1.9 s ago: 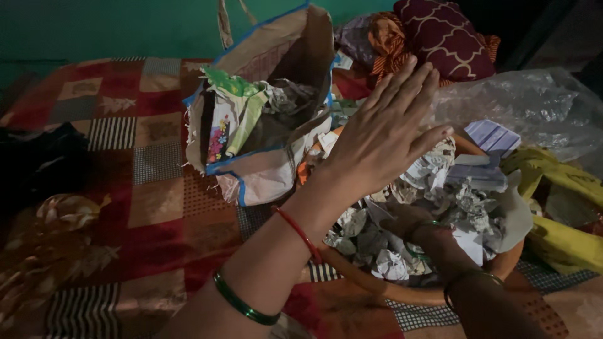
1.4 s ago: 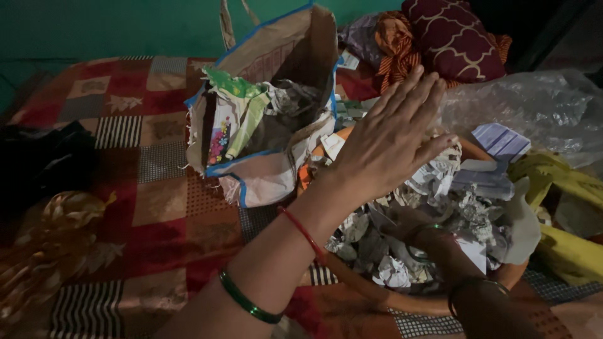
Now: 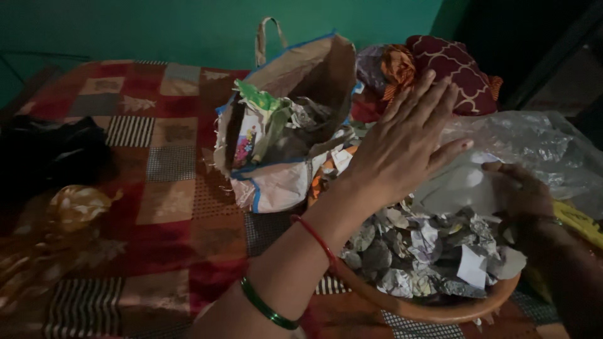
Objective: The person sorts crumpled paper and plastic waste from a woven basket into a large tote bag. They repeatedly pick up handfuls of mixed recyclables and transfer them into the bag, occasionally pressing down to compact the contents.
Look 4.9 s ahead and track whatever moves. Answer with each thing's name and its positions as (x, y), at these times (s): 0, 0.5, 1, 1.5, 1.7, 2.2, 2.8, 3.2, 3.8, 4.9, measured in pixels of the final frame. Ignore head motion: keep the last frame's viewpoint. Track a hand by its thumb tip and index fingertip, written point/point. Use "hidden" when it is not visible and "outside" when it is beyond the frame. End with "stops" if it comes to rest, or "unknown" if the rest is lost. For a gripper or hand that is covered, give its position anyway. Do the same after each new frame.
white printed paper sheet: (464, 186) (416, 85) (317, 81) (293, 115) (301, 122) stops
left hand: (466, 148)/(451, 85) (371, 99)/(346, 44) (287, 104)/(259, 52) (285, 121)/(260, 69) (327, 127)/(304, 70) (466, 169)/(451, 107) (489, 167)/(476, 111) (464, 160)/(456, 111) (513, 166)/(502, 110) (495, 178)/(486, 117)
right hand: (496, 181)/(491, 171) (454, 91)/(450, 88) (345, 95)/(338, 73) (305, 124)/(297, 106) (337, 112)/(329, 96) (425, 187)/(432, 160) (445, 208)/(480, 185) (415, 219)/(433, 192) (419, 234)/(442, 193) (458, 216)/(472, 159)

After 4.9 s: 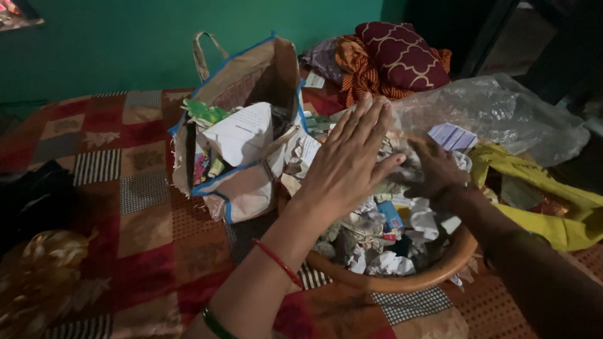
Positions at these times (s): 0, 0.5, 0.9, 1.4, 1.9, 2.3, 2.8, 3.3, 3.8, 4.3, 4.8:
crumpled grey newspaper piece: hidden hidden hidden (390, 179) (398, 163) (389, 163) (286, 96) (213, 127) hidden hidden hidden
small crumpled paper scrap: hidden hidden hidden hidden hidden hidden hidden hidden hidden (344, 198) (360, 108)
left hand: (402, 157)/(386, 103) (386, 158)/(368, 105) (371, 156)/(355, 104) (365, 144)/(347, 94) (357, 134)/(335, 85) (335, 139)/(311, 88) (225, 128)/(191, 82) (222, 135)/(188, 89) (255, 146)/(228, 97) (279, 134)/(255, 86) (269, 109)/(244, 60)
right hand: (405, 195)/(408, 140) (332, 266)/(315, 245) (370, 240)/(341, 223) (412, 195)/(393, 165) (412, 172)/(400, 146) (405, 165)/(402, 146) (321, 103)/(325, 84) (287, 102)/(286, 80) (360, 198)/(360, 169) (353, 211)/(350, 186) (360, 123)/(365, 101)

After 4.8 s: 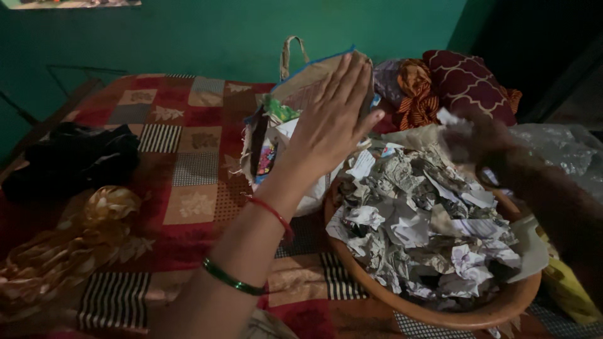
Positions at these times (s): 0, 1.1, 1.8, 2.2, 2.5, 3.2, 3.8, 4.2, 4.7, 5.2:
small crumpled paper scrap: (453, 128) (328, 123) (328, 123) hidden hidden hidden hidden hidden hidden hidden
crumpled white paper: hidden hidden (420, 175) (408, 73) (337, 109) stops
left hand: (380, 113)/(364, 65) (399, 148)/(386, 98) (414, 132)/(400, 80) (372, 111)/(352, 61) (334, 114)/(313, 66) (380, 139)/(367, 90) (389, 138)/(377, 87) (395, 137)/(385, 84) (393, 133)/(380, 79) (357, 126)/(337, 76)
right hand: (446, 143)/(453, 122) (398, 221)/(395, 183) (447, 190)/(437, 175) (437, 84)/(432, 73) (371, 83)/(369, 71) (346, 220)/(337, 190) (415, 228)/(416, 214) (457, 213)/(452, 207) (424, 244)/(417, 226) (457, 204)/(462, 191)

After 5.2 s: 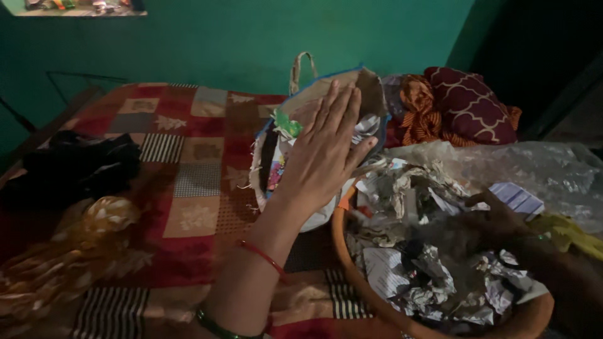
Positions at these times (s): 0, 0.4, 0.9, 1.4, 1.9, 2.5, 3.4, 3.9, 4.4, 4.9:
bunch of crumpled newspaper: hidden hidden hidden hidden (413, 182) (434, 205) (341, 134) (357, 136) stops
left hand: (374, 142)/(355, 91) (356, 144)/(335, 92) (352, 143)/(331, 92) (361, 140)/(339, 89) (362, 137)/(343, 88) (373, 138)/(356, 88) (341, 138)/(318, 88) (425, 147)/(412, 93) (468, 162)/(457, 112) (464, 151)/(454, 101)
right hand: (463, 220)/(467, 206) (465, 188)/(463, 173) (444, 204)/(439, 183) (385, 215)/(380, 194) (391, 211)/(392, 206) (457, 235)/(452, 215) (350, 121)/(352, 113) (422, 153)/(430, 137) (440, 251)/(463, 214) (438, 279)/(427, 259)

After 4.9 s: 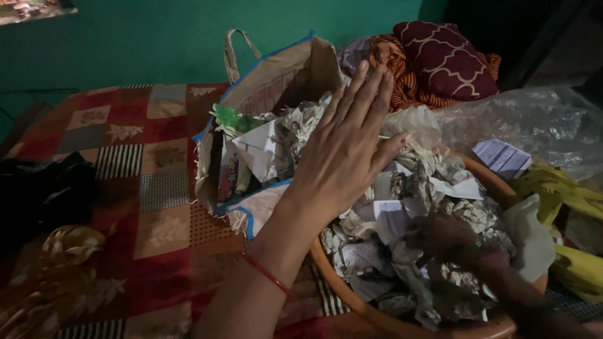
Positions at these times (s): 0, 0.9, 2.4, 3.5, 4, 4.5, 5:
flat printed carton piece: hidden hidden (418, 191) (296, 77) hidden hidden hidden
left hand: (404, 137)/(386, 75) (421, 113)/(402, 51) (381, 146)/(358, 74) (223, 130)/(174, 62) (202, 139)/(157, 79) (250, 128)/(207, 64) (355, 138)/(329, 71)
right hand: (417, 263)/(405, 242) (411, 214)/(412, 182) (438, 179)/(444, 156) (327, 88)/(315, 67) (304, 128)/(298, 111) (295, 125)/(293, 105) (400, 179)/(407, 155)

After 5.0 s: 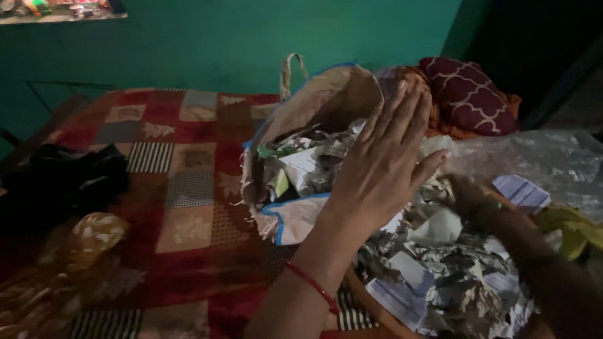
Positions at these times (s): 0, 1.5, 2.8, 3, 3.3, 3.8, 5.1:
large off-white paper sheet: (437, 227) (459, 77) (333, 110) (338, 114) stops
crumpled newspaper ball: (477, 301) (477, 301) (477, 301) (477, 301) (477, 301) (460, 278) (340, 112)
left hand: (446, 154)/(426, 93) (393, 134)/(360, 75) (407, 156)/(383, 97) (445, 157)/(426, 98) (503, 173)/(486, 110) (554, 191)/(540, 128) (326, 149)/(301, 95)
right hand: (434, 201)/(441, 178) (526, 112)/(521, 98) (361, 145)/(357, 113) (416, 157)/(415, 113) (456, 231)/(449, 195) (450, 256)/(445, 239) (352, 118)/(352, 90)

